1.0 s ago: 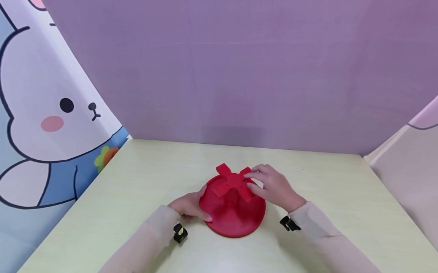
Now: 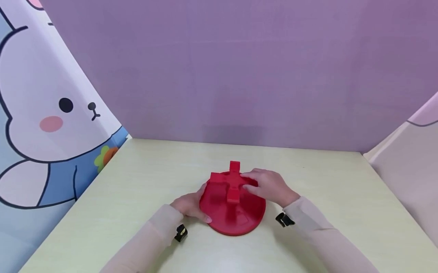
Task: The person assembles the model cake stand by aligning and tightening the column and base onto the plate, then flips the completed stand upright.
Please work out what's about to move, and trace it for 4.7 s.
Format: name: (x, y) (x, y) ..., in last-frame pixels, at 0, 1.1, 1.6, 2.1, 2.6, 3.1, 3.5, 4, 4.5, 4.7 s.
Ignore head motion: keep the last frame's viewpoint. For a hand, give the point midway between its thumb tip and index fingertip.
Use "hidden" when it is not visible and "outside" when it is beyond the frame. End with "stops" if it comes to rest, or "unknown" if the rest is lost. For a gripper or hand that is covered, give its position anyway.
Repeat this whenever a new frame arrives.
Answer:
right hand: (242, 183) (244, 180) (246, 181) (246, 187) (241, 192) (244, 183) (242, 180) stops

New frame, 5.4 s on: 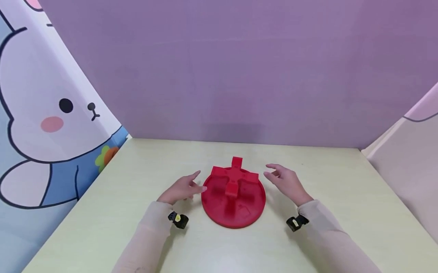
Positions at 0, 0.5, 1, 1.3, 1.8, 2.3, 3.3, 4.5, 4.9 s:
red round cake stand plate: (233, 199) (233, 199) (233, 199) (233, 199) (233, 199) (234, 198) (231, 200) (230, 185) (232, 181)
red cross-shaped base with column: (235, 176) (235, 176) (235, 176) (235, 176) (234, 176) (234, 176) (229, 169) (227, 152) (231, 149)
left hand: (202, 180) (200, 183) (204, 190) (206, 191) (209, 191) (208, 190) (203, 194) (200, 180) (202, 177)
right hand: (264, 170) (262, 181) (260, 188) (259, 191) (257, 191) (258, 191) (257, 187) (258, 183) (259, 181)

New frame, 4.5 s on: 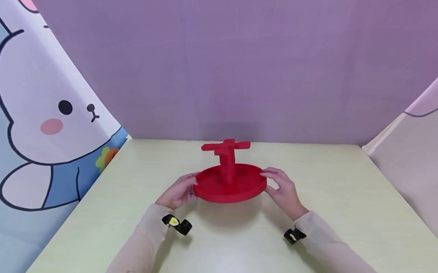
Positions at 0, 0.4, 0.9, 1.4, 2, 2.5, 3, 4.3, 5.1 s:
red round cake stand plate: (230, 184) (232, 180) (239, 166) (239, 164) (238, 167) (238, 173) (236, 175) (235, 177) (237, 180)
red cross-shaped base with column: (227, 151) (231, 148) (236, 134) hidden hidden hidden hidden hidden hidden
left hand: (201, 179) (202, 177) (199, 168) (207, 171) (206, 170) (205, 168) (203, 166) (204, 169) (206, 171)
right hand: (258, 181) (260, 180) (267, 173) (266, 175) (268, 167) (265, 166) (265, 166) (264, 170) (265, 172)

